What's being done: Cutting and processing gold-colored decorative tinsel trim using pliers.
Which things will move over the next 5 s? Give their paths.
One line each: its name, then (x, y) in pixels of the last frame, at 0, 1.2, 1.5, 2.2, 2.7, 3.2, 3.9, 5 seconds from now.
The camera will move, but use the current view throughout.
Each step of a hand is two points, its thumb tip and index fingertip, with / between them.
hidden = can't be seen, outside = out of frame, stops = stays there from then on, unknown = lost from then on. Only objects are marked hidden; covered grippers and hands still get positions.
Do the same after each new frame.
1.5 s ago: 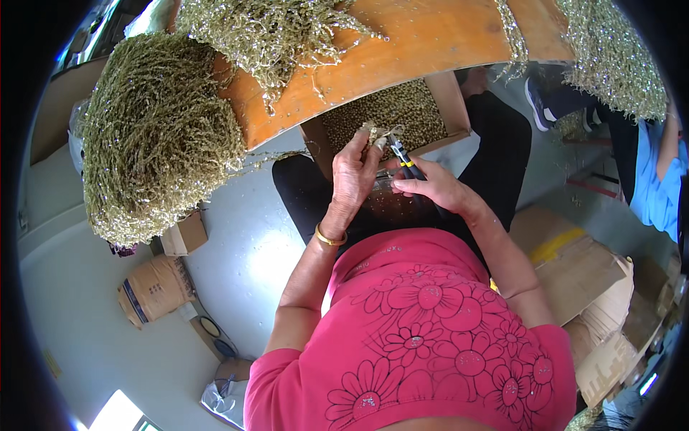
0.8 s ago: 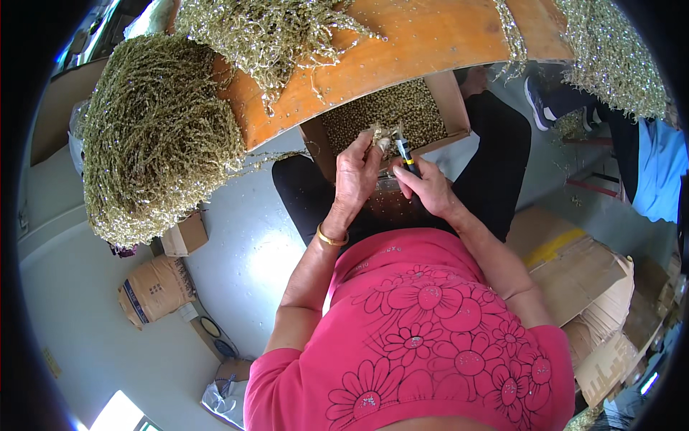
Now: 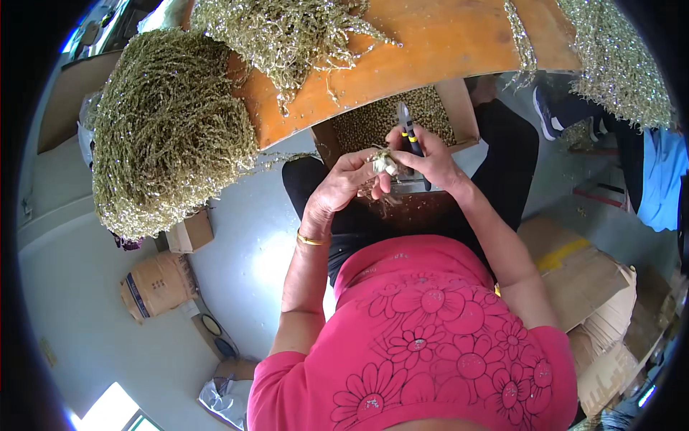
black and yellow cutting pliers: (410, 134) (429, 190) (425, 166) (424, 161) (423, 173) (428, 167) stops
gold tinsel tassel: (382, 168) (384, 150) (390, 157) stops
left hand: (381, 161)/(392, 169) (385, 157)/(384, 147) (386, 160)/(383, 148) (382, 159)/(383, 148) (391, 153)/(393, 151) (392, 153)/(393, 148) (390, 154)/(390, 151) (392, 156)/(392, 154)
right hand: (395, 156)/(391, 143) (429, 209)/(433, 183) (435, 180)/(438, 157) (441, 175)/(437, 154) (423, 187)/(425, 184) (431, 182)/(435, 162) (428, 182)/(432, 164) (427, 173)/(436, 166)

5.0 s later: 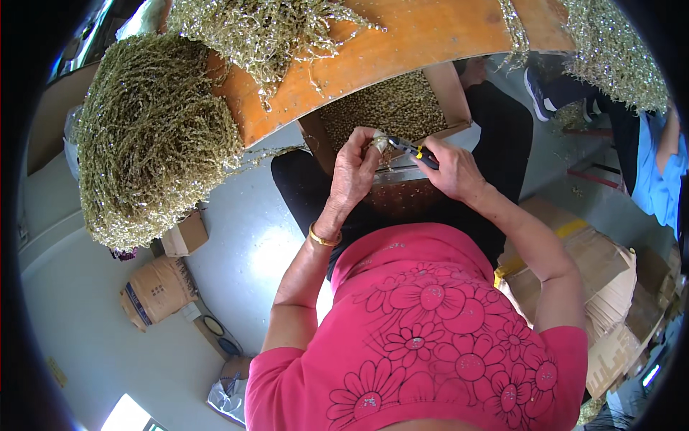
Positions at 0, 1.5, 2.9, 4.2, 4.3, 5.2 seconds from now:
black and yellow cutting pliers: (416, 151) (417, 113) (456, 114) (467, 126) (515, 101) (481, 76)
gold tinsel tassel: (382, 145) (385, 143) (384, 134) (435, 144) (470, 112) (460, 11)
left hand: (381, 144)/(381, 142) (384, 143)/(384, 140) (377, 132)/(383, 133) (410, 172)/(410, 166) (415, 132)/(420, 131) outside
right hand: (419, 160)/(428, 152) (400, 137)/(403, 126) (423, 121)/(430, 110) (458, 148)/(452, 149) (505, 120)/(501, 118) (472, 83)/(465, 83)

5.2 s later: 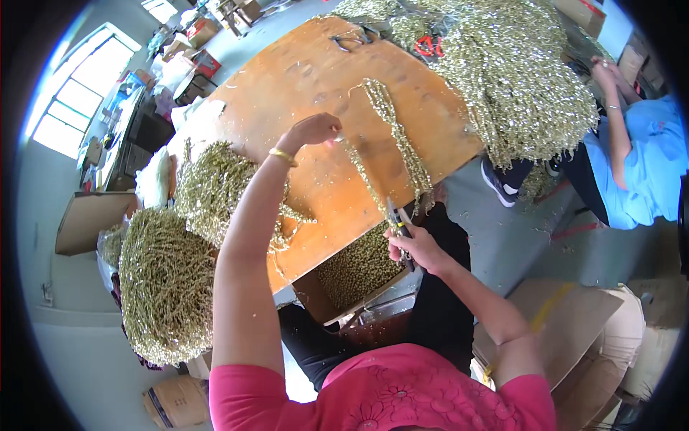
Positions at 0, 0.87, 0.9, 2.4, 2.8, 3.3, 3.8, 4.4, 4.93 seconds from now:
black and yellow cutting pliers: (398, 226) (403, 293) (400, 293) (338, 291) (342, 312) (376, 273) (364, 272) (362, 273) (351, 324)
gold tinsel tassel: (365, 178) (363, 194) stops
gold tinsel tassel: hidden (281, 218) (281, 218) (326, 301) (315, 309) (324, 289) (327, 293) (328, 300) (317, 304)
left hand: (335, 133)/(337, 135) (312, 235)/(318, 221) (311, 237)/(316, 223) (305, 287)/(310, 281) (287, 290)/(291, 284) (281, 292)/(290, 284) (328, 298)/(327, 289) (325, 301)/(329, 293) (314, 307)/(322, 300)
right hand: (390, 237)/(388, 237) (396, 294)/(395, 288) (390, 296)/(389, 290) (331, 317)/(335, 305) (340, 330)/(336, 321) (354, 285)/(358, 273) (347, 289)/(348, 275) (346, 285)/(347, 271) (355, 331)/(343, 335)

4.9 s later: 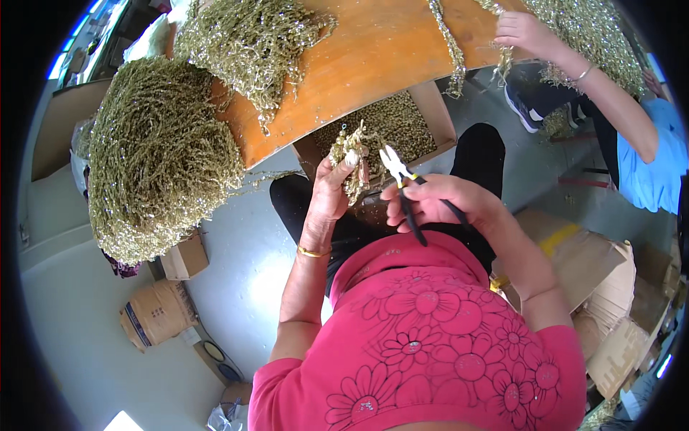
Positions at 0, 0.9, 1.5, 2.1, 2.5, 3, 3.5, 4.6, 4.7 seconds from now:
black and yellow cutting pliers: (406, 180) (446, 123) (402, 136) (417, 135) (425, 130) (400, 123) (399, 135) (400, 150) (401, 151)
gold tinsel tassel: (353, 157) (360, 167) (371, 154) (358, 152) (361, 158) (375, 166) (374, 170) (376, 164) (376, 164)
left hand: (353, 156)/(362, 151) (363, 166)/(370, 159) (377, 154)/(376, 148) (361, 147)/(368, 142) (335, 143)/(346, 133) (368, 152)/(384, 156) (361, 152)/(366, 151) (374, 169)/(373, 157) (375, 170)/(374, 157)
right hand: (412, 188)/(390, 195) (428, 127)/(419, 132) (386, 152)/(391, 142) (395, 145)/(403, 135) (406, 136)/(409, 130) (381, 138)/(385, 129) (376, 148)/(380, 136) (382, 160)/(388, 147) (382, 160)/(388, 147)

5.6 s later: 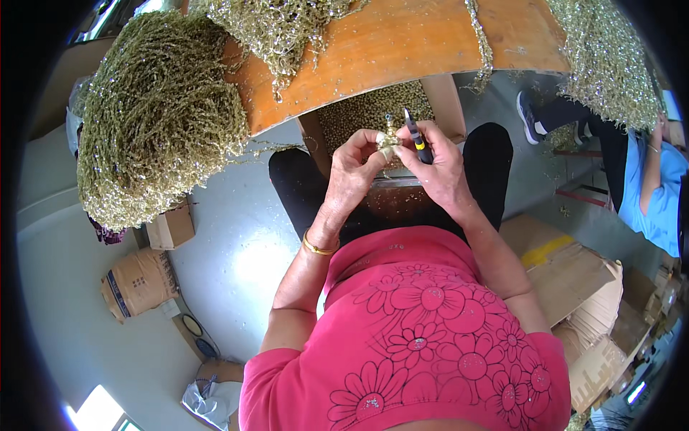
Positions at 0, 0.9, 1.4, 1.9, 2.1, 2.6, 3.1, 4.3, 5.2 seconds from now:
black and yellow cutting pliers: (418, 140) (421, 132) (416, 129) (425, 113) (419, 119) (434, 138) (456, 133) (461, 190) (419, 165)
gold tinsel tassel: (389, 145) (396, 158) (395, 149) (397, 132) (400, 126) (403, 130) (400, 138) (383, 141) (378, 148)
left hand: (390, 151)/(388, 145) (393, 144)/(397, 144) (394, 140)/(390, 138) (399, 122)/(402, 127) (396, 126)/(399, 133) (365, 122)/(378, 130) (357, 128)/(360, 144) (373, 149)/(383, 154) (372, 153)/(379, 153)
right hand: (401, 149)/(405, 135) (404, 147)/(398, 133) (406, 139)/(414, 128) (415, 121)/(421, 111) (419, 123)/(423, 111) (429, 137)/(417, 148) (451, 142)/(442, 145) (441, 211)/(447, 189) (433, 181)/(432, 147)

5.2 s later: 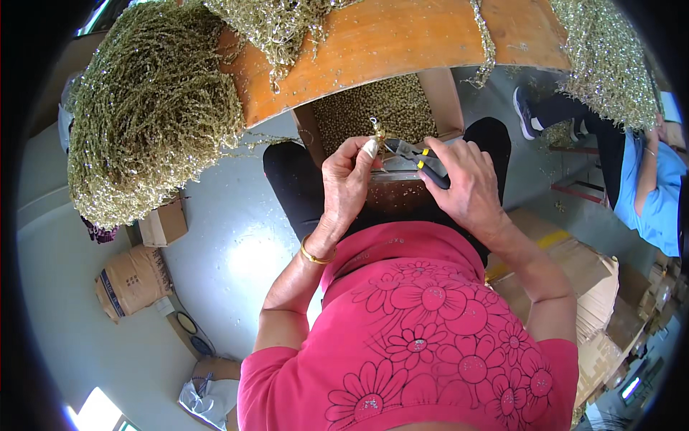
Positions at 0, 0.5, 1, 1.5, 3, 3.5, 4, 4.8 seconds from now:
black and yellow cutting pliers: (421, 159) (412, 154) (407, 163) (408, 167) (416, 140) (414, 140) (413, 137) (422, 119)
gold tinsel tassel: (379, 141) (374, 136) (377, 141) (382, 146) (372, 162) (371, 161) (370, 163) (370, 138)
left hand: (373, 147)/(379, 146) (367, 146)/(367, 142) (372, 150)/(372, 140) (372, 141)/(379, 144) (359, 146)/(373, 156) (364, 149)/(372, 164) (365, 150)/(371, 165) (361, 143)/(365, 140)
right hand: (434, 176)/(434, 141) (420, 169)/(421, 150) (406, 180)/(410, 174) (401, 181)/(403, 185) (437, 143)/(419, 112) (438, 132)/(415, 110) (439, 126)/(416, 107) (409, 140)/(412, 124)

